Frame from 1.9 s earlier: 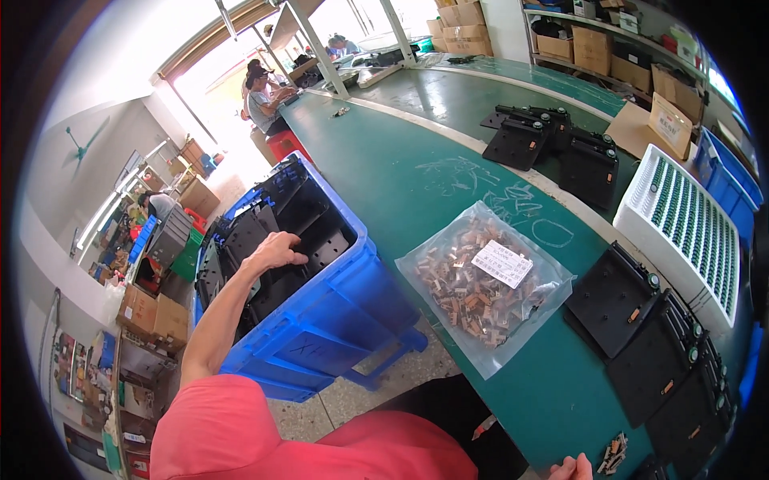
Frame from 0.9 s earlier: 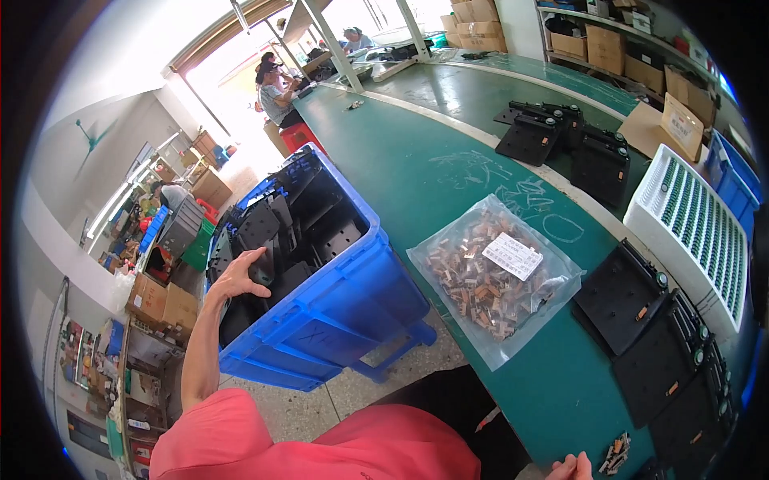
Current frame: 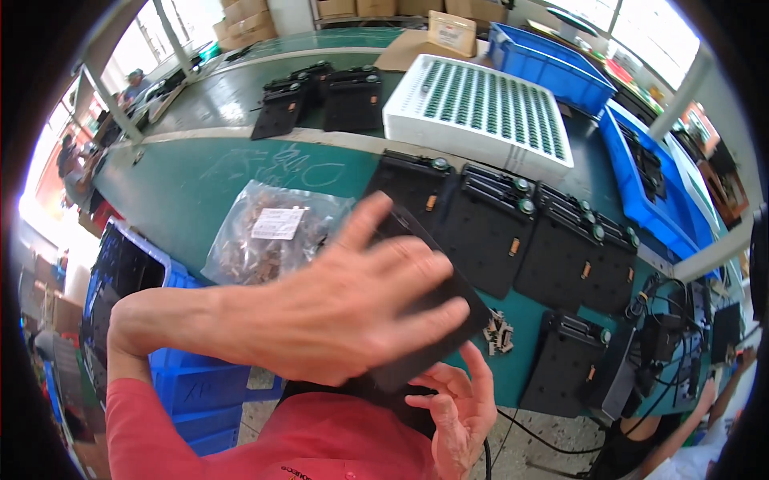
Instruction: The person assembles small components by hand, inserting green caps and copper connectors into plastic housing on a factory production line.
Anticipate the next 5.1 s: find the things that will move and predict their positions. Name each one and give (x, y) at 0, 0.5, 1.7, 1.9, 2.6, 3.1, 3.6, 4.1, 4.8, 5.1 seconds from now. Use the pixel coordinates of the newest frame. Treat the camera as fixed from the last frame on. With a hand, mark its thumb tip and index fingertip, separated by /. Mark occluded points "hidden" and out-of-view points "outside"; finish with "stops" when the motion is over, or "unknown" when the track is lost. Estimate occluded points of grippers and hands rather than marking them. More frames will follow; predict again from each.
black plastic housing plate: (421, 300) (434, 334) (408, 335) (413, 344) (405, 332) (400, 323) stops
left hand: (379, 343)/(454, 308) (369, 338)/(454, 250) (394, 293)/(410, 277) (399, 306)/(411, 291) (414, 290)/(418, 277) (406, 88)/(417, 80) (429, 97)/(436, 94) stops
right hand: (428, 391)/(458, 345) (448, 378)/(475, 346) (398, 390)/(391, 385) (406, 397)/(392, 400) (463, 376)/(451, 373) (449, 388)/(437, 381) (439, 397)/(432, 389) stops

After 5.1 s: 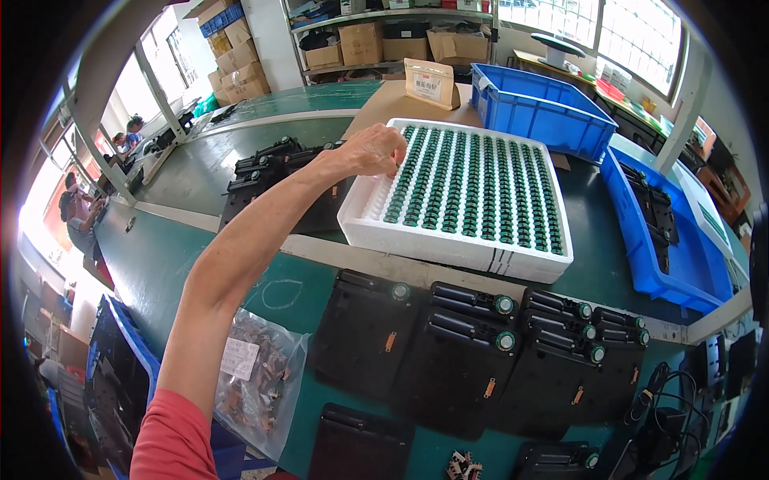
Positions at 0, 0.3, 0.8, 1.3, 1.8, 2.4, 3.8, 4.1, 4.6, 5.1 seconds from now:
black plastic housing plate: (362, 446) (362, 446) (362, 446) (359, 466) (364, 453) (363, 454) (359, 459) (356, 460) stops
round green cap: hidden (394, 150) (376, 380) (396, 463) (401, 412) (400, 428) stops
left hand: (391, 174)/(396, 165) (392, 153)/(387, 148) (376, 376)/(392, 379) (397, 464)/(408, 451) (397, 416)/(409, 404) (395, 427)/(405, 418) (381, 421)/(400, 420) (383, 423)/(401, 422) stops
right hand: outside outside outside outside/(406, 472) outside/(418, 461) (399, 479)/(409, 463) (401, 460)/(413, 441) (403, 458)/(410, 442) stops

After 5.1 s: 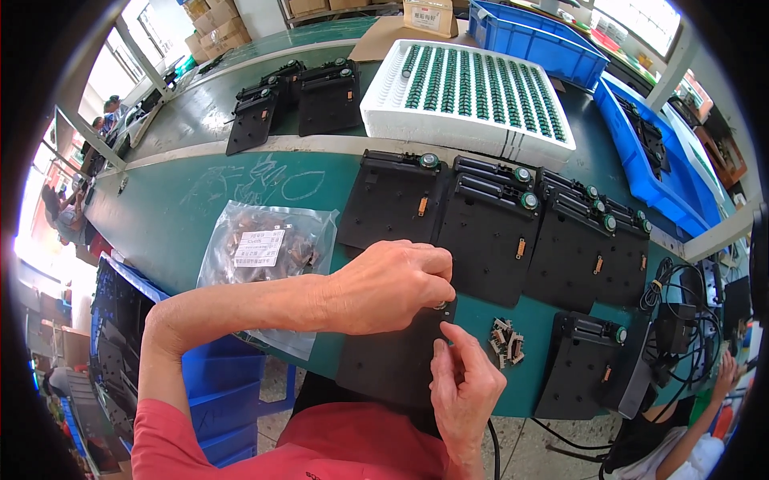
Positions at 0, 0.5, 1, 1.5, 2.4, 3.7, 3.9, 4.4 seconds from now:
black plastic housing plate: (392, 352) (391, 342) (387, 342) (401, 339) (400, 339) (405, 340) stops
small copper connector: hidden hidden hidden hidden (504, 338) (431, 354) (442, 355) (450, 351)
left hand: (420, 303)/(438, 299) (363, 230)/(386, 210) (274, 228)/(279, 214) (370, 387)/(398, 375) (411, 424)/(417, 411) (386, 411)/(406, 393) (388, 409)/(406, 392) (393, 408)/(408, 392)
right hand: (442, 342)/(445, 326) (450, 381)/(454, 366) (452, 375)/(453, 361) (498, 369)/(506, 355) (510, 341)/(515, 342) (430, 367)/(435, 344) (440, 363)/(443, 347) (454, 364)/(455, 348)

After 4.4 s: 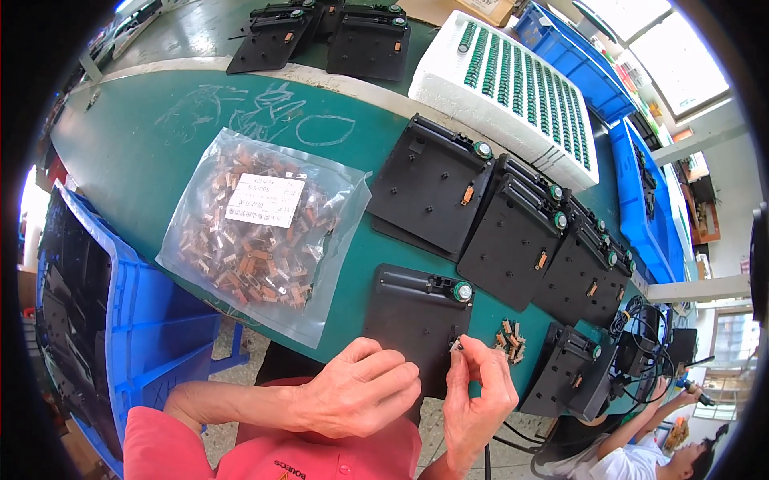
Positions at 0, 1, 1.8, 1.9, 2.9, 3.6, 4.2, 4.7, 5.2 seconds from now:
small copper connector: (457, 344) (439, 343) (465, 342) (465, 341) (460, 339) (459, 342) stops
left hand: (392, 398)/(414, 384) (394, 403)/(413, 385) (394, 403)/(414, 385) (394, 403)/(414, 385) (394, 402)/(413, 386) (383, 402)/(399, 389) (381, 411)/(391, 399) unknown
right hand: (457, 357)/(464, 343) (435, 357)/(449, 344) (458, 351)/(467, 348) (462, 350)/(470, 348) (456, 352)/(464, 349) (458, 355)/(463, 356) stops

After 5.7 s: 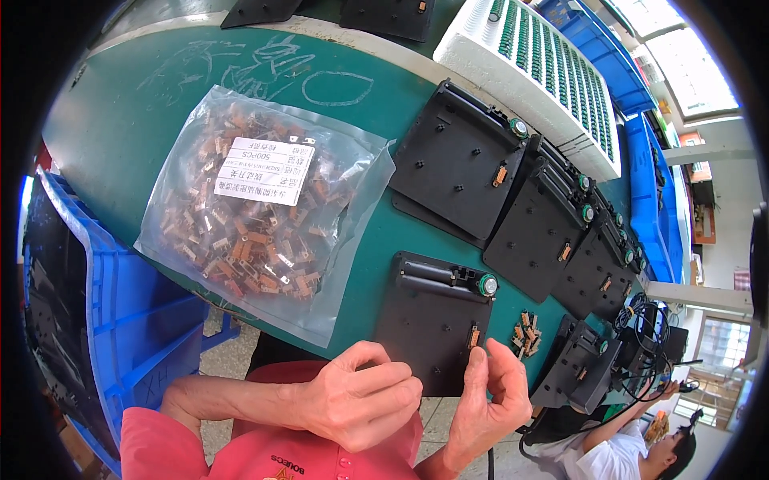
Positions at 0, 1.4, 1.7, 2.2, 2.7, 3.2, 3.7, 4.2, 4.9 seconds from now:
black plastic housing plate: hidden (441, 338) (447, 342) (468, 352) (510, 353) (561, 383) (589, 380) (587, 370) (582, 366)
round green cap: (488, 284) (480, 287) (496, 292) (517, 296) (561, 303) (604, 347) (622, 348) (618, 340) (618, 338)
small copper connector: (473, 338) (473, 346) (480, 349) (503, 360) (547, 365) (580, 390) (602, 381) (600, 372) (597, 368)
right hand: (476, 351)/(486, 346) (439, 393)/(449, 377) (445, 400)/(453, 382) (445, 407)/(452, 387) (483, 421)/(480, 416) (516, 424)/(511, 405) (567, 411)/(555, 406) (571, 400)/(556, 400) (554, 404)/(554, 395)

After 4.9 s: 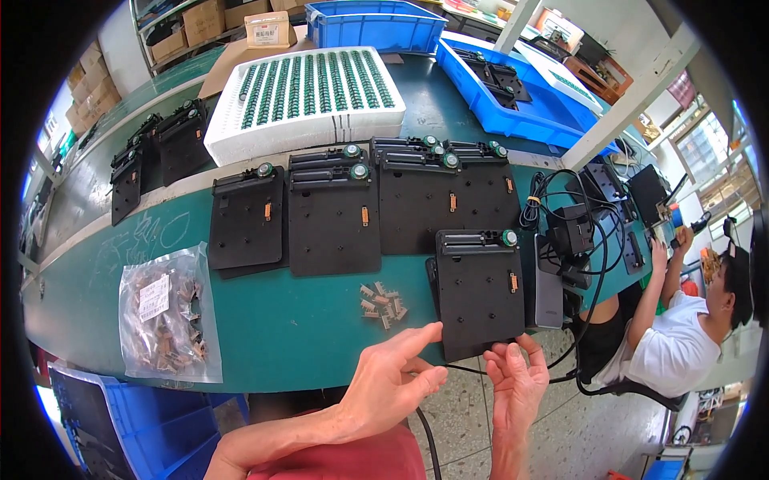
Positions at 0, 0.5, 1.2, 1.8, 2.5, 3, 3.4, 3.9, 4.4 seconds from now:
black plastic housing plate: hidden hidden hidden hidden hidden hidden outside outside (207, 418)
left hand: (439, 373)/(437, 327) (434, 382)/(445, 340) (99, 345)/(82, 321) (109, 423)/(97, 411) (133, 436)/(123, 427) (112, 474)/outside (122, 465)/(116, 473) outside/(99, 466) (201, 416)/(193, 348)
right hand: (514, 345)/(517, 335) (514, 351)/(523, 336) (361, 425)/(358, 424) (291, 390)/(285, 380) (278, 391)/(274, 381) (284, 383)/(283, 376) (282, 383)/(284, 376) (283, 390)/(278, 381) (307, 397)/(298, 365)

